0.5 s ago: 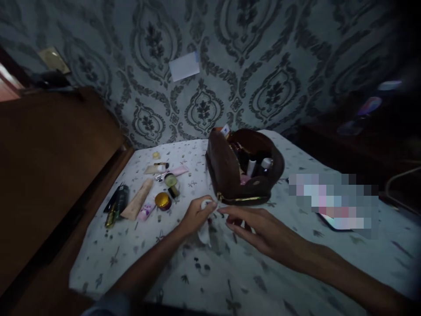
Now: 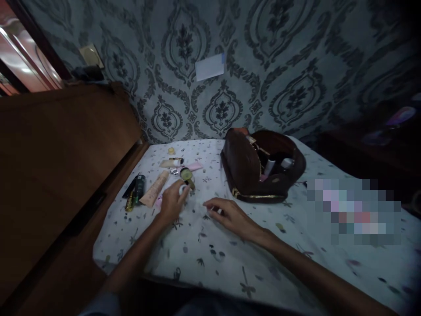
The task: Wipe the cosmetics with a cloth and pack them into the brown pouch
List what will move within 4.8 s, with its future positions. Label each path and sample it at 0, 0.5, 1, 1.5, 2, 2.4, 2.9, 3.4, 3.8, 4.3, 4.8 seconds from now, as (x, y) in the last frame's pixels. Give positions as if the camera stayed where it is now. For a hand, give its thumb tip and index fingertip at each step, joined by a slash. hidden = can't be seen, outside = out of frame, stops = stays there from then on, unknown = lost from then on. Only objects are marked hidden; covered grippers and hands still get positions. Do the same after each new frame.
white cloth: (183, 190) (182, 189) (181, 189) (179, 186) (171, 160) (172, 150) (177, 150) (176, 155) (180, 156) (177, 156) (178, 176)
small black-lidded jar: (190, 186) (189, 184) (198, 182) (203, 185) stops
left hand: (189, 186)/(189, 190) (186, 186)/(185, 186) (185, 184)/(185, 188) (185, 181)/(184, 189) (174, 158)/(176, 159) (174, 149)/(172, 146) (182, 151)/(180, 150) (182, 156)/(178, 155) (181, 161)/(181, 159) (184, 157)/(182, 157) (193, 167)/(193, 166)
right hand: (208, 209)/(202, 207) (189, 190)/(187, 179) (199, 185)/(198, 178) (205, 188)/(203, 181) (205, 192)/(203, 181) stops

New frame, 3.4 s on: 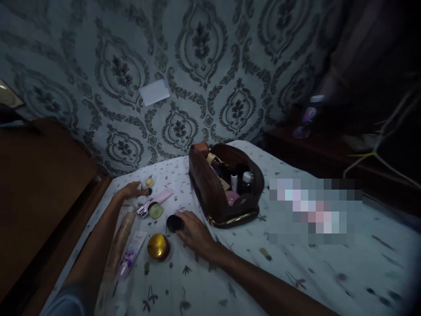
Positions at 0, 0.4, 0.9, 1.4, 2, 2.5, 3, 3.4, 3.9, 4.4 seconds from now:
white cloth: (140, 187) (144, 188) (140, 190) (141, 220) (151, 235) (148, 242) (146, 264) (165, 250) (168, 246) (166, 254)
amber jar with gold lid: (158, 247) (158, 247) (158, 247) (158, 247) (158, 247) (159, 245) (158, 249) (171, 247) (175, 248) (172, 249)
round green jar: (155, 211) (155, 211) (155, 211) (155, 210) (165, 216) (154, 221) (154, 226) stops
left hand: (147, 187)/(143, 185) (146, 194)/(147, 191) (148, 190)/(146, 189) (157, 202)/(158, 199) (166, 214)/(167, 205) (157, 221)/(158, 213) (151, 230)/(154, 222) (167, 252)/(170, 233) (167, 238)/(172, 236) (165, 244)/(171, 244)
right hand: (179, 232)/(173, 215) (179, 231)/(172, 215) (178, 229)/(172, 214) (177, 230)/(172, 214) (171, 230)/(170, 215) (159, 260)/(159, 239) (156, 263)/(159, 242) (169, 257)/(169, 247) (168, 259)/(167, 248) (165, 263)/(167, 246)

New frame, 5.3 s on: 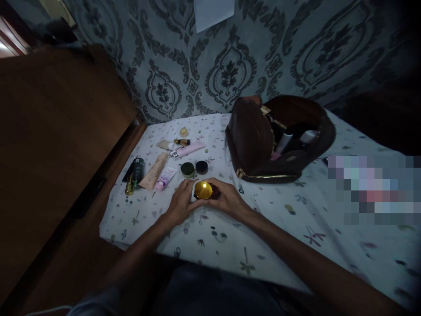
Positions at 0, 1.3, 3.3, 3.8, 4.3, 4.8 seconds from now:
white cloth: (194, 193) (194, 187) hidden (272, 87) (248, 107) (234, 108)
amber jar with gold lid: (205, 190) (207, 187) (257, 159) (372, 74) (310, 91) (272, 98)
left hand: (206, 199)/(202, 182) (209, 189)/(204, 183) unknown
right hand: (201, 199)/(200, 185) (203, 201)/(202, 180) (257, 167)/(265, 140) (359, 82)/(389, 52) (306, 96)/(313, 81) (274, 109)/(271, 101)

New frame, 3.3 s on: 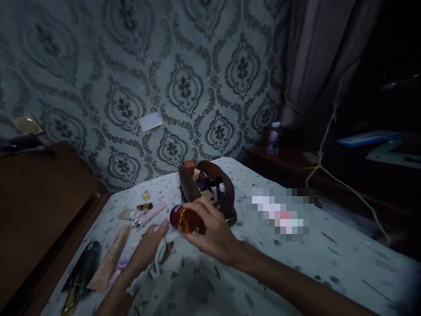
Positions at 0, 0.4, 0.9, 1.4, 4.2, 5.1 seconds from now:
white cloth: hidden (191, 162) (184, 173) (176, 174) (146, 262) (146, 270)
amber jar with gold lid: (185, 219) (225, 157) (212, 161) (198, 164) hidden hidden
right hand: (185, 227)/(180, 207) (220, 162)/(223, 150) (209, 166)/(209, 157) (200, 171)/(197, 166) (194, 186)/(188, 187) (162, 244)/(157, 231)

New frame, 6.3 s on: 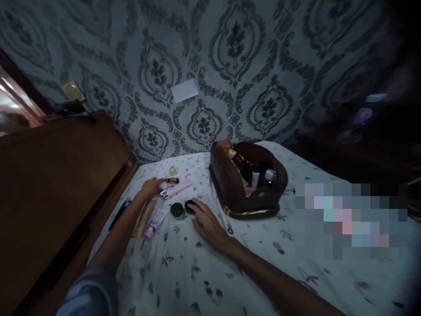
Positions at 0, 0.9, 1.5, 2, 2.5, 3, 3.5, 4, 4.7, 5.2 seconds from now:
white cloth: (162, 187) (166, 188) (169, 189) (160, 203) (174, 241) (215, 245) (194, 247) (172, 249) (163, 258) (170, 249)
pink tube with silver cap: (177, 188) (177, 189) (177, 189) (185, 205) (197, 247) (190, 246) (201, 247) (188, 250) (189, 253) (190, 241)
pale gold tube with white cap: hidden (188, 192) (194, 199) stops
left hand: (160, 190)/(165, 182) (183, 194)/(185, 179) (171, 192)/(167, 189) (170, 211)/(170, 201) (180, 244)/(177, 234) (214, 253)/(213, 244) (199, 247)/(193, 243) (175, 271)/(171, 240) (164, 243)/(165, 259) (165, 236)/(179, 235)
right hand: (196, 220)/(187, 206) (193, 215)/(193, 196) (194, 213)/(192, 200) (197, 218)/(195, 197) (213, 259)/(208, 245) (218, 258)/(211, 236) (215, 259)/(210, 237) (192, 261)/(184, 243) (187, 267)/(186, 249) (183, 251)/(183, 234)

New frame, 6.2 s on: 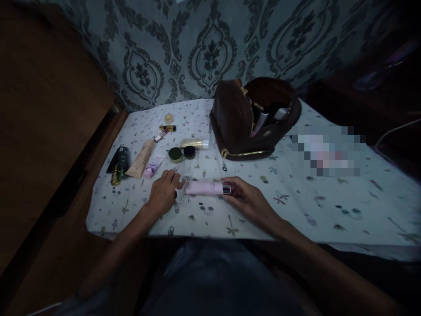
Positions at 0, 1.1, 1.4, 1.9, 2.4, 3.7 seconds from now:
white cloth: (180, 189) (193, 192) (230, 193) (190, 184) (193, 176) (190, 185)
left hand: (184, 181)/(181, 183) (186, 187)/(200, 180) (218, 192)/(230, 185) (186, 186)/(191, 183) (201, 178)/(193, 178) (186, 186)/(188, 181)
right hand: (223, 195)/(220, 183) (227, 194)/(229, 191) (228, 198)/(239, 197) (227, 192)/(227, 189) (221, 196)/(220, 188) (222, 193)/(222, 193)

